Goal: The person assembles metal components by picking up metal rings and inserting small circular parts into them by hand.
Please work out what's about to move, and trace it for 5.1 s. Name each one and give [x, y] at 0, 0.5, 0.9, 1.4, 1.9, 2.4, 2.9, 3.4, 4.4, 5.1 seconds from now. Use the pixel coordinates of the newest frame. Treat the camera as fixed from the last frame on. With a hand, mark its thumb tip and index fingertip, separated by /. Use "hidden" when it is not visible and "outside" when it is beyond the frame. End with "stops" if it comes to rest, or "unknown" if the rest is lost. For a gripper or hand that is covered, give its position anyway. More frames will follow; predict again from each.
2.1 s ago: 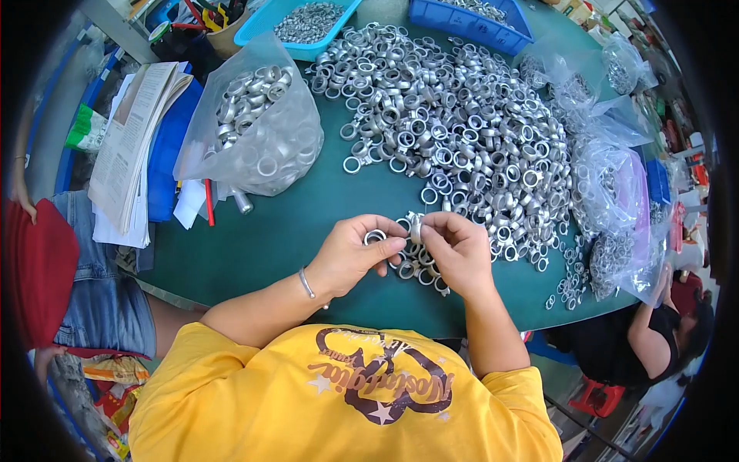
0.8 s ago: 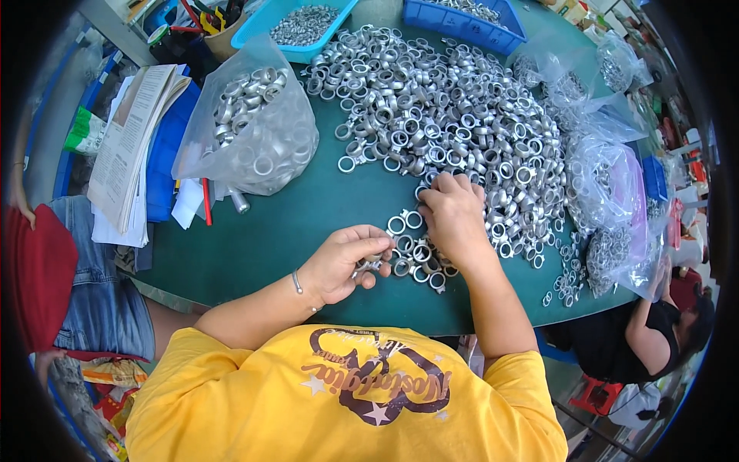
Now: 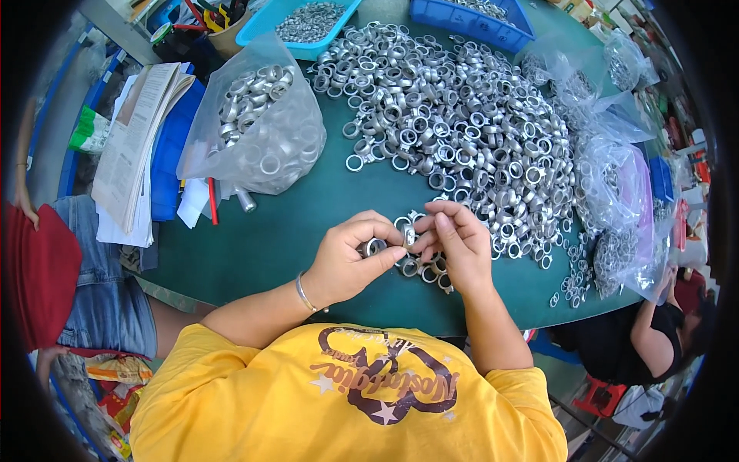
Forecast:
bunch of silver metal rings: [372, 247] [371, 266] [361, 245] [274, 88] hidden hidden hidden hidden hidden hidden
silver metal ring: [409, 234] [393, 252] hidden hidden hidden hidden hidden hidden hidden hidden
silver metal ring: hidden hidden hidden [420, 201] [417, 233] [417, 245] [383, 264] [391, 257] [394, 280] [388, 252]
silver metal ring: hidden hidden hidden hidden hidden hidden [465, 229] [425, 256] [415, 261] hidden
left hand: [400, 251]/[399, 243] [383, 226]/[404, 242] [371, 209]/[392, 214] [271, 98]/[279, 73] [406, 257]/[406, 241] [406, 252]/[412, 241] [403, 244]/[404, 251] [415, 263]/[418, 263] [406, 256]/[418, 264] [414, 253]/[418, 251]
right hand: [441, 216]/[427, 206] [414, 253]/[415, 246] [489, 184]/[481, 171] [427, 214]/[424, 207] [422, 247]/[424, 240] [423, 247]/[421, 229] [473, 228]/[477, 222] [425, 271]/[433, 265] [429, 274]/[431, 270] [427, 256]/[439, 249]

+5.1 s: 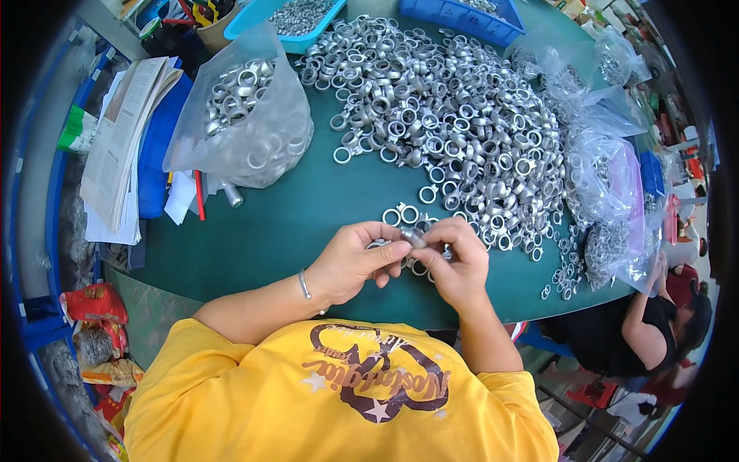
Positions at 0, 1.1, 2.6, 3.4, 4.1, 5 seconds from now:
silver metal ring: [376, 245] [378, 265] [371, 246] [365, 249] hidden hidden
silver metal ring: hidden hidden [417, 258] [392, 256] hidden hidden
left hand: [403, 246]/[406, 244] [394, 246]/[401, 254] [395, 246]/[405, 247] [382, 231]/[394, 236] [277, 100]/[283, 77] [403, 258]/[403, 252]
right hand: [416, 248]/[428, 241] [436, 211]/[436, 203] [418, 259]/[428, 250] [399, 272]/[412, 262] [444, 231]/[448, 228] [424, 246]/[423, 235]

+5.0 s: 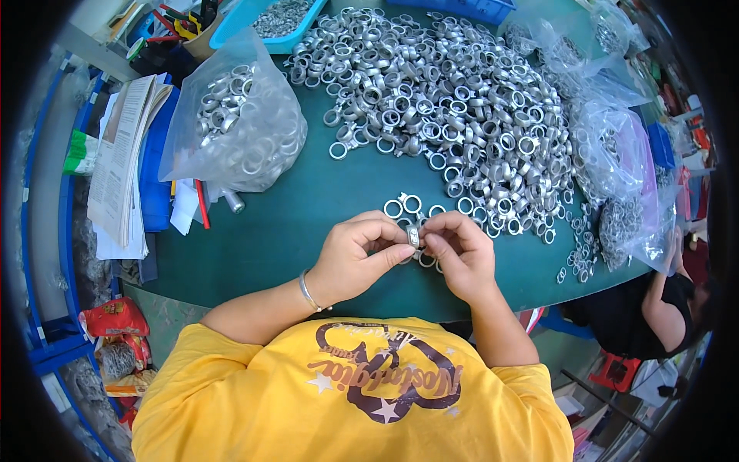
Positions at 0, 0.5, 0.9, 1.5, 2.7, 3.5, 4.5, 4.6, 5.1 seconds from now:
silver metal ring: [413, 237] [428, 240] hidden hidden hidden hidden hidden hidden hidden
silver metal ring: hidden hidden hidden hidden [403, 213] [407, 226] [404, 240] [403, 226] [362, 225]
left hand: [407, 250]/[406, 244] [402, 245]/[403, 243] [400, 237]/[402, 242] [395, 230]/[397, 230] [401, 218]/[403, 218] [398, 235]/[399, 231] [393, 233]/[412, 228] [388, 228]/[407, 211] [388, 221]/[391, 218]
right hand: [429, 236]/[426, 225] [436, 255]/[444, 228] [453, 212]/[454, 207] [410, 227]/[408, 217] [402, 230]/[407, 219] [412, 238]/[415, 229] [408, 249]/[414, 239] [423, 227]/[426, 213] [417, 214]/[419, 209]

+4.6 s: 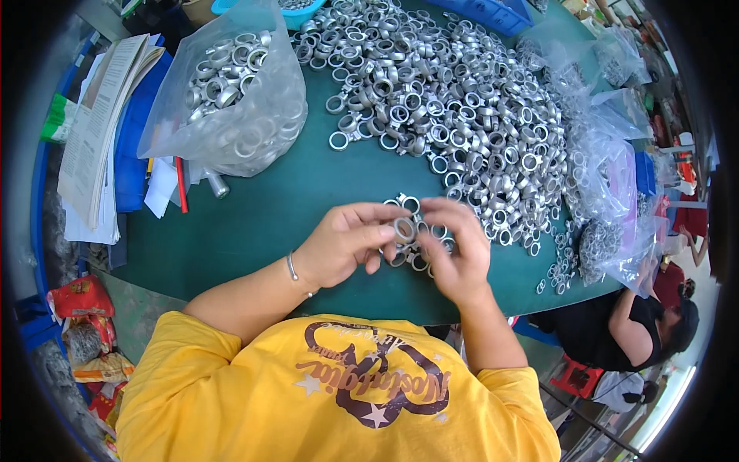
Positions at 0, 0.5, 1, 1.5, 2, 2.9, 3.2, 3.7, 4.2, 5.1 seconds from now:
silver metal ring: [403, 229] [359, 223] [365, 243] [365, 235] [365, 234] hidden hidden hidden hidden hidden
silver metal ring: hidden [405, 206] [409, 230] [419, 224] [411, 233] [276, 170] hidden hidden hidden hidden
silver metal ring: hidden hidden hidden hidden hidden hidden [406, 206] [405, 227] [411, 245] [356, 235]
left hand: [389, 230]/[407, 213] [388, 221]/[390, 218] [396, 245]/[399, 235] [399, 240]/[395, 235] [398, 240]/[397, 229] [271, 104]/[282, 108] [244, 48]/[249, 41] [400, 244]/[399, 235] [398, 252]/[401, 243] [384, 235]/[384, 234]
right hand: [423, 231]/[430, 218] [416, 216]/[418, 212] [424, 222]/[415, 217] [437, 226]/[426, 206] [427, 225]/[414, 217] [406, 204]/[411, 199] [412, 213]/[415, 200] [413, 242]/[417, 236] [424, 238]/[413, 222] [405, 229]/[413, 222]

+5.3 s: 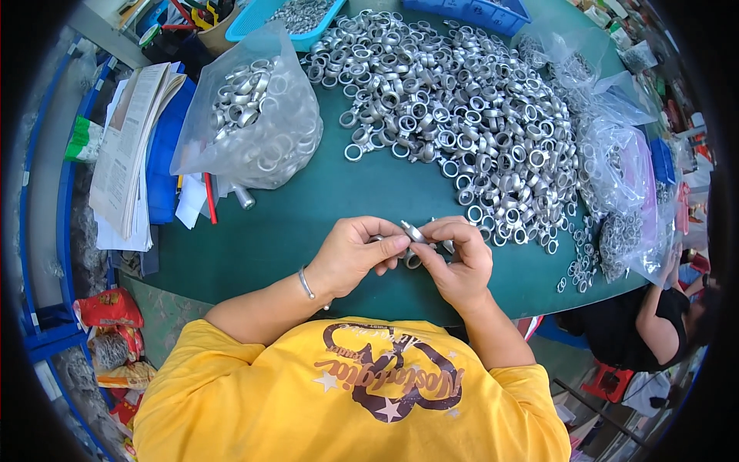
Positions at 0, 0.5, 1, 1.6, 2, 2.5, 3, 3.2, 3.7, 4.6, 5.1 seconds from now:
silver metal ring: [376, 240] [381, 248] [389, 249] [383, 245] [383, 255] [398, 261] [403, 244] [409, 248] [401, 275] [390, 257] hidden
silver metal ring: [413, 233] [416, 238] [404, 249] hidden hidden hidden hidden hidden hidden hidden hidden
silver metal ring: hidden hidden hidden hidden hidden hidden hidden hidden [432, 248] [434, 254] [375, 236]
left hand: [403, 238]/[406, 240] [410, 252]/[407, 244] [398, 230]/[407, 227] [414, 251]/[415, 246] [414, 260]/[415, 253] [409, 229]/[425, 236] [414, 224]/[421, 226] [421, 229]/[427, 226] [420, 251]/[426, 254] [417, 259]/[419, 256] [383, 196]/[393, 200]
right hand: [416, 243]/[433, 236] [440, 228]/[428, 221] [429, 250]/[432, 239] [427, 252]/[430, 246] [435, 242]/[426, 231] [431, 259]/[429, 252] [455, 245]/[468, 234] [468, 244]/[477, 238] [437, 261]/[445, 249] [441, 268]/[451, 241] [467, 256]/[470, 252]

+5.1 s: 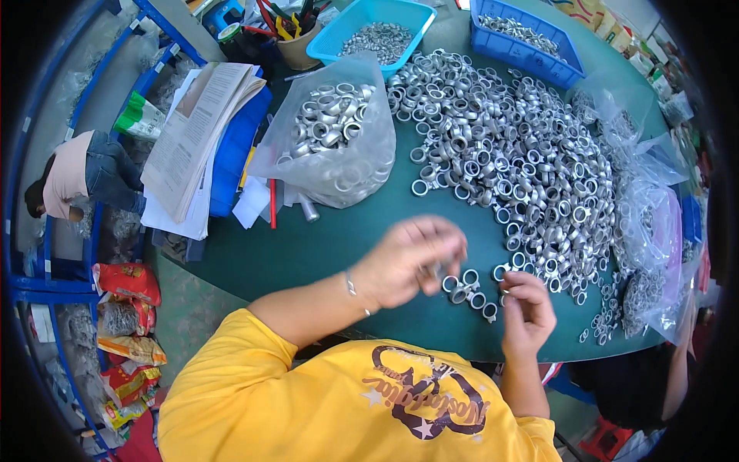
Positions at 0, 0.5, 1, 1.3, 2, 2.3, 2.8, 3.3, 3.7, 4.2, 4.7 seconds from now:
silver metal ring: [436, 268] [334, 110] hidden hidden hidden hidden hidden hidden hidden hidden hidden
silver metal ring: hidden [509, 299] [506, 295] [491, 297] [483, 303] [458, 302] [452, 297] [448, 295] [444, 286] [435, 276] [439, 277]
silver metal ring: hidden hidden hidden hidden hidden [506, 299] [485, 303] [483, 303] [589, 260] hidden hidden
left hand: [450, 233]/[457, 237] [341, 125]/[344, 101] [422, 200]/[419, 192] [481, 309]/[485, 302] [476, 298]/[484, 289] [467, 290]/[469, 289] [480, 305]/[479, 307] [474, 302]/[479, 302] [466, 296]/[475, 290] [457, 281]/[464, 278] [459, 284]/[466, 280]
right hand: [509, 297]/[513, 294] [517, 302]/[521, 296] [500, 306]/[506, 300] [491, 308]/[497, 303] [487, 315]/[496, 306] [508, 309]/[513, 303] [483, 316]/[495, 312] [481, 316]/[506, 306] [582, 273]/[590, 276] [592, 239]/[593, 231] [557, 256]/[561, 253]

